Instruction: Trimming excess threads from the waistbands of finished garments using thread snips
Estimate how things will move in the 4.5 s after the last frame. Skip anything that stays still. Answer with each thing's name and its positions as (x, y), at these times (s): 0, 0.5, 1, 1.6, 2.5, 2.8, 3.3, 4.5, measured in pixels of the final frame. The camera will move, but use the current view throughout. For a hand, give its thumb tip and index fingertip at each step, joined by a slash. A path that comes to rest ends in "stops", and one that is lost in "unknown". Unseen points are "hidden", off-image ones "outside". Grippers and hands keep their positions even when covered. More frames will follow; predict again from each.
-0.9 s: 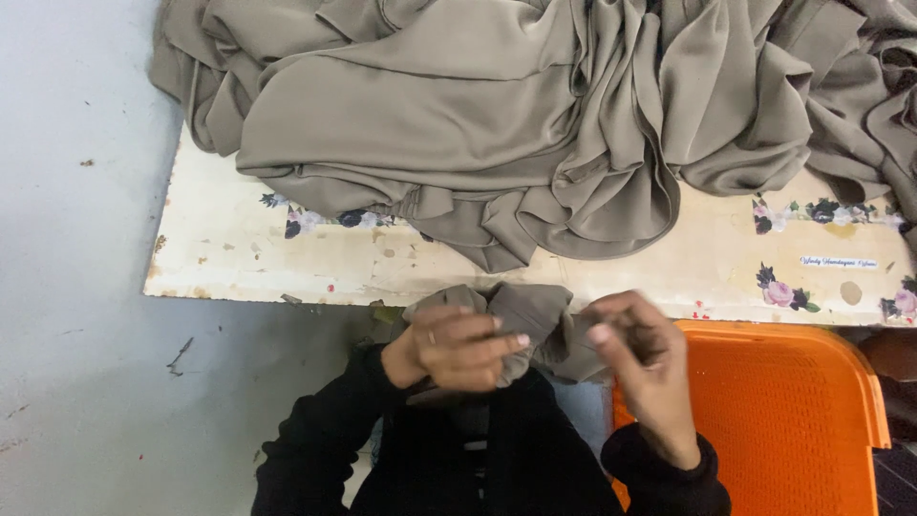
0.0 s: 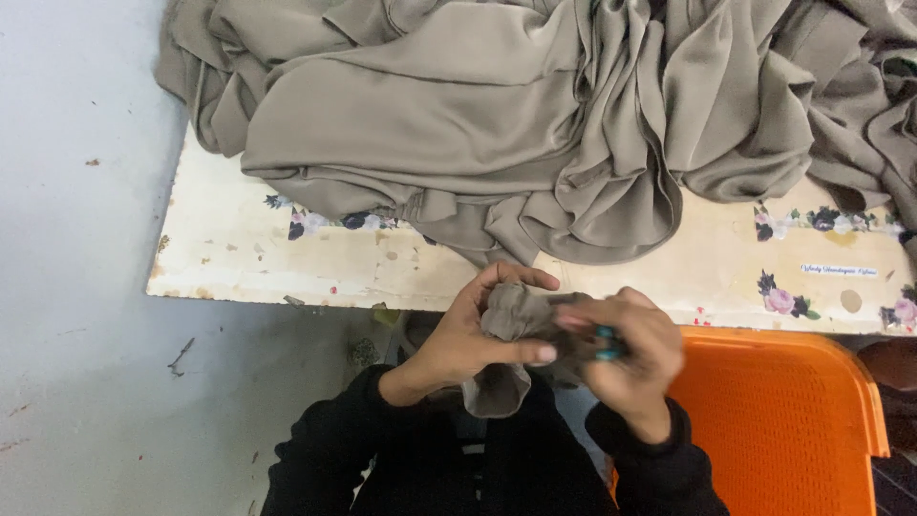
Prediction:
taupe garment with elastic waistband: (521, 333) (525, 323) (525, 324) (531, 310) (516, 337) (524, 320) (528, 334) (557, 303)
teal-handled thread snips: (602, 343) (608, 334) (598, 318) (537, 364) (674, 294) (654, 279) (635, 314) (687, 263)
left hand: (545, 355)/(526, 297) (544, 335)/(514, 284) (502, 322)/(532, 276) (497, 292)/(537, 265) (493, 296)/(507, 295) (494, 275)/(524, 268) (536, 322)/(556, 303) (535, 268)/(525, 292)
right hand: (581, 323)/(570, 318) (574, 330)/(597, 313) (568, 317)/(594, 300) (530, 334)/(534, 318) (631, 283)/(651, 262) (620, 266)/(635, 249) (568, 329)/(580, 248) (634, 259)/(662, 222)

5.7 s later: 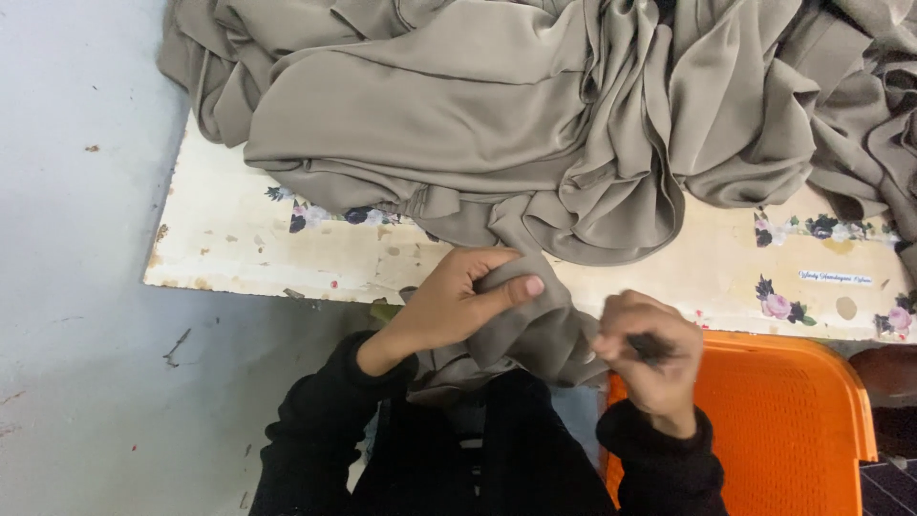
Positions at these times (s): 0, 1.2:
teal-handled thread snips: (648, 347) (564, 357)
left hand: (535, 284)/(516, 313) (546, 260)/(502, 286)
right hand: (593, 334)/(593, 335) (544, 359)/(535, 316)

